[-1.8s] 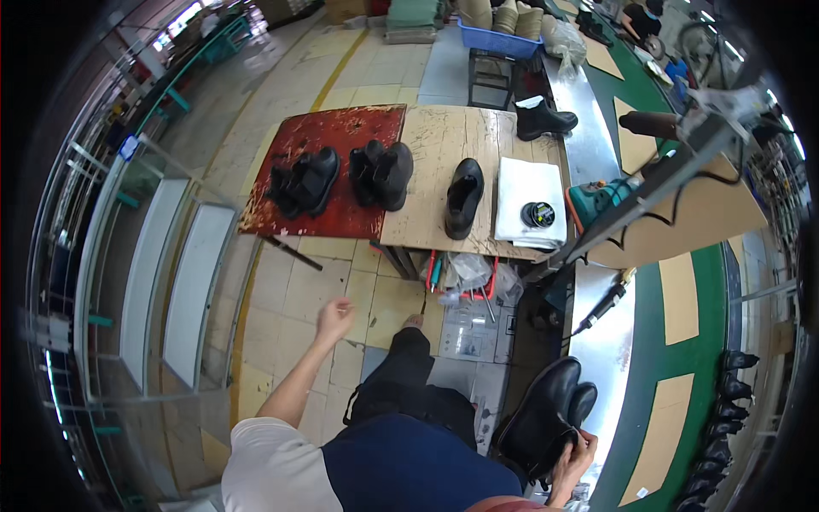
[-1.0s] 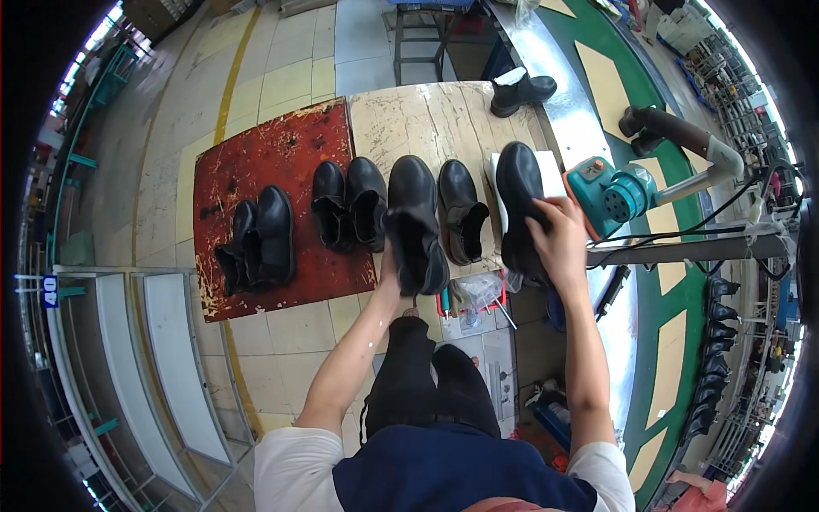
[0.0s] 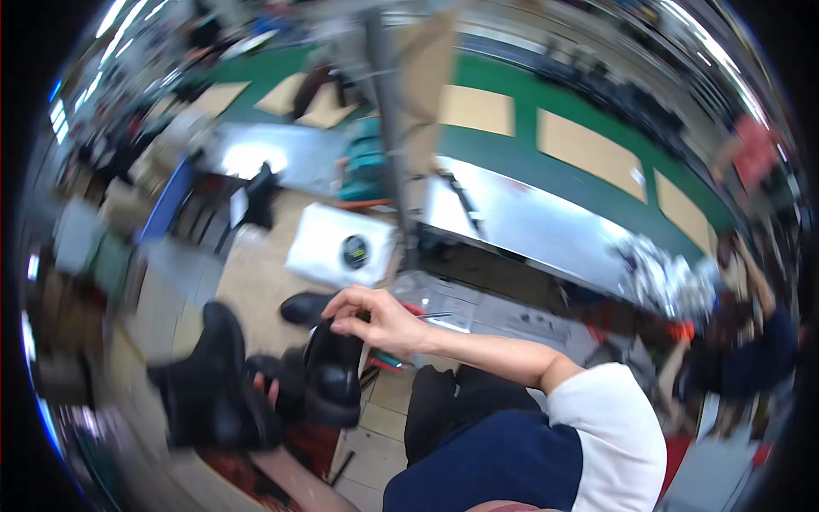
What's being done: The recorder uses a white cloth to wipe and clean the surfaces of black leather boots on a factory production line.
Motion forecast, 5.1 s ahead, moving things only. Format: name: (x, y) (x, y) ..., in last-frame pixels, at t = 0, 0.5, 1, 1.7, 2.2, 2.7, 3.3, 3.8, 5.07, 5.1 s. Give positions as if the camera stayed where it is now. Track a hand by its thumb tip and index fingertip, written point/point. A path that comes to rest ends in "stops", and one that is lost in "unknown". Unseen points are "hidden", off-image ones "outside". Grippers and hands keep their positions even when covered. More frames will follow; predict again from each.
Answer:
black leather ankle boot: (215, 384) (528, 271) (591, 208) (585, 180) (575, 176) (569, 174) (601, 185) (616, 218) (587, 227) (587, 228)
black leather ankle boot: (333, 374) (587, 231) stops
white cloth: hidden (672, 271) (659, 279) (667, 247) (694, 285) (683, 315) (681, 339) (672, 210) (623, 217) (624, 217)
left hand: (209, 396)/(225, 373) (510, 268)/(534, 274) (580, 204)/(585, 216) (571, 165)/(563, 173) (566, 161)/(552, 160) (552, 146)/(552, 147) (591, 155)/(591, 155) (610, 195)/(611, 196) (615, 219)/(612, 220) (615, 219)/(612, 220)
right hand: (337, 329)/(332, 317) (605, 233)/(605, 224) (647, 283)/(650, 297) (660, 267)/(654, 261) (680, 303)/(682, 297) (684, 319)/(684, 317) (687, 331)/(684, 330) (648, 239)/(645, 227) (609, 238)/(619, 239) (608, 238)/(618, 240)

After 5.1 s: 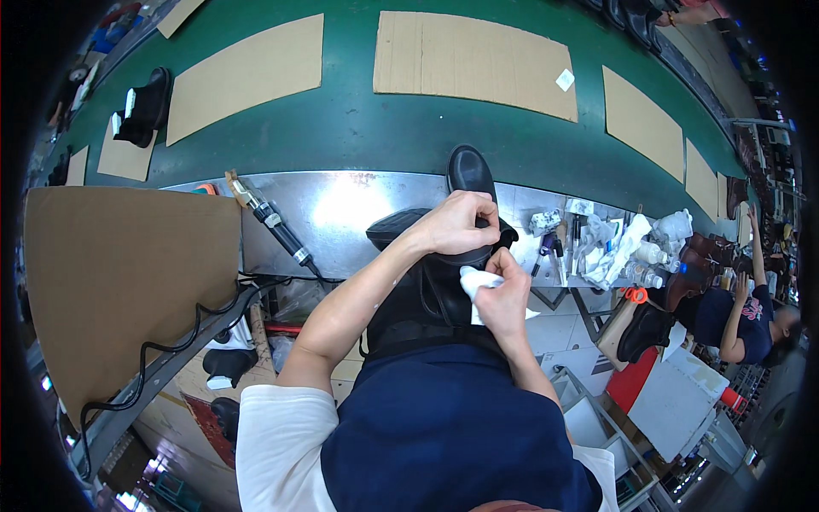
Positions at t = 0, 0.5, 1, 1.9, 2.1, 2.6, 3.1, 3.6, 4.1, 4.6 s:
white cloth: (480, 288) (489, 291) (476, 300) (479, 306) (483, 302) (473, 307) (482, 305) stops
left hand: (492, 235)/(489, 231) (487, 240)/(485, 235) (469, 251)/(470, 248) (472, 255)/(472, 249) stops
right hand: (475, 275)/(493, 278) (478, 268)/(491, 279) (463, 284)/(477, 288) (466, 283)/(481, 292) (469, 282)/(484, 292) (465, 288)/(476, 300) stops

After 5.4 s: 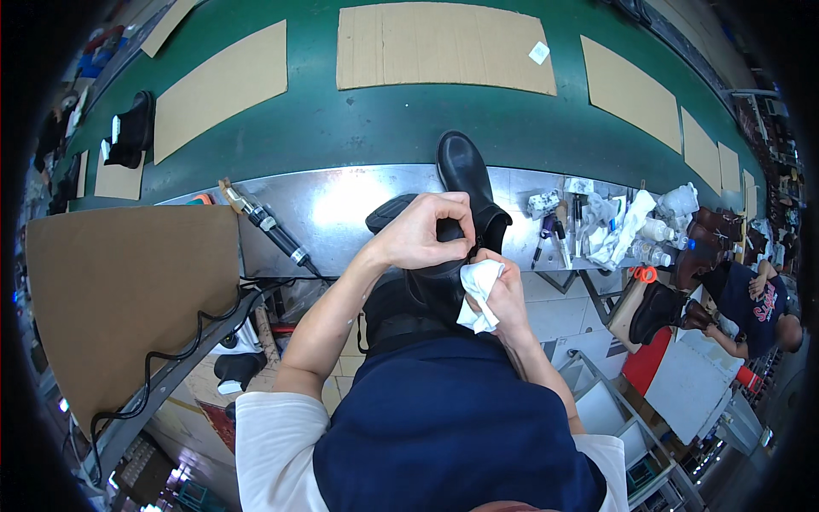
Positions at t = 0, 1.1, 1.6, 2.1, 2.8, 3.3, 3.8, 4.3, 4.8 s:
black leather ankle boot: (431, 270) (461, 248) hidden hidden hidden (438, 255) (446, 260) stops
white cloth: (480, 293) (585, 344) (630, 264) (617, 285) (628, 257) (563, 265) (493, 286) (499, 291) (495, 296)
left hand: (463, 248)/(465, 242) (536, 209)/(523, 208) (588, 219)/(573, 216) (606, 210)/(590, 207) (484, 141)/(474, 145) (433, 202)/(438, 178) (485, 224)/(476, 200) (486, 229)/(479, 202) (485, 232)/(482, 205)
right hand: (470, 273)/(476, 284) (617, 327)/(619, 329) (655, 247)/(654, 239) (604, 285)/(630, 282) (653, 244)/(640, 242) (579, 252)/(572, 232) (479, 271)/(484, 264) (485, 268)/(493, 264) (486, 270)/(486, 265)

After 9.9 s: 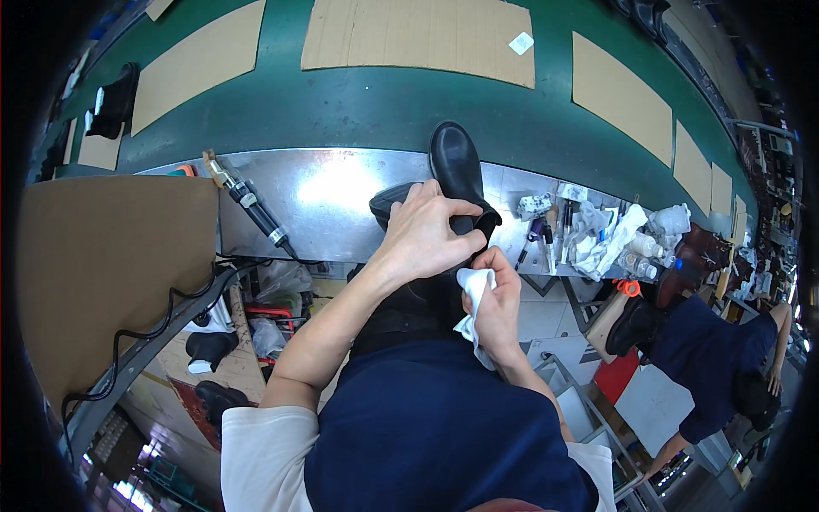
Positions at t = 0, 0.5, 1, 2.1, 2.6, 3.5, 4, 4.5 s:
black leather ankle boot: (427, 271) (428, 271) (429, 273) (457, 260) (451, 270) (433, 266) stops
white cloth: (473, 306) (472, 306) (471, 308) (619, 283) (623, 299) (485, 305) (481, 306) (479, 307)
left hand: (472, 241)/(470, 210) (473, 241)/(471, 210) (472, 244)/(471, 211) (461, 217)/(466, 192) (473, 219)/(469, 195) (485, 244)/(479, 214) stops
right hand: (471, 276)/(475, 278) (465, 270)/(475, 275) (469, 278)/(472, 279) (609, 293)/(621, 280) (634, 270)/(645, 252) (482, 279)/(485, 274) stops

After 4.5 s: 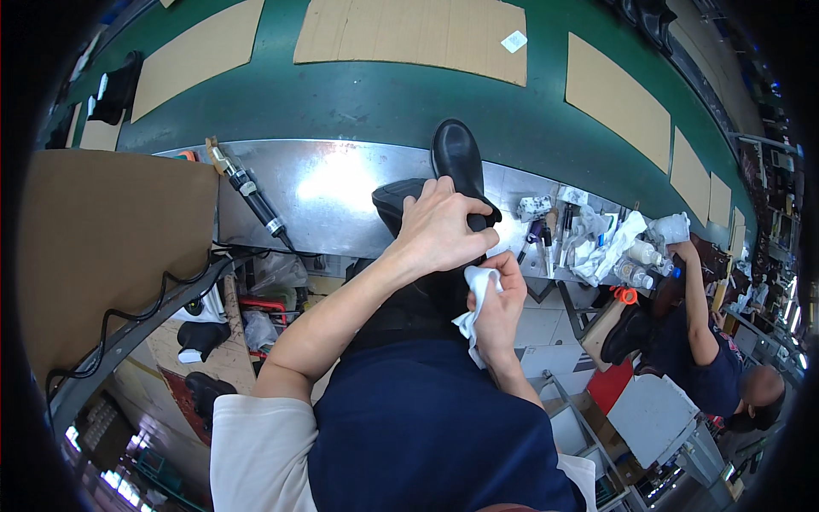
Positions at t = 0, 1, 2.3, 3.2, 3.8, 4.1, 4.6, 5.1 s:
white cloth: (476, 303) (467, 309) (471, 308) (473, 307) (472, 310) (469, 309) (466, 312) (463, 315)
left hand: (484, 242)/(480, 214) (481, 245)/(478, 215) (477, 245)/(477, 216) (475, 248)/(476, 219) stops

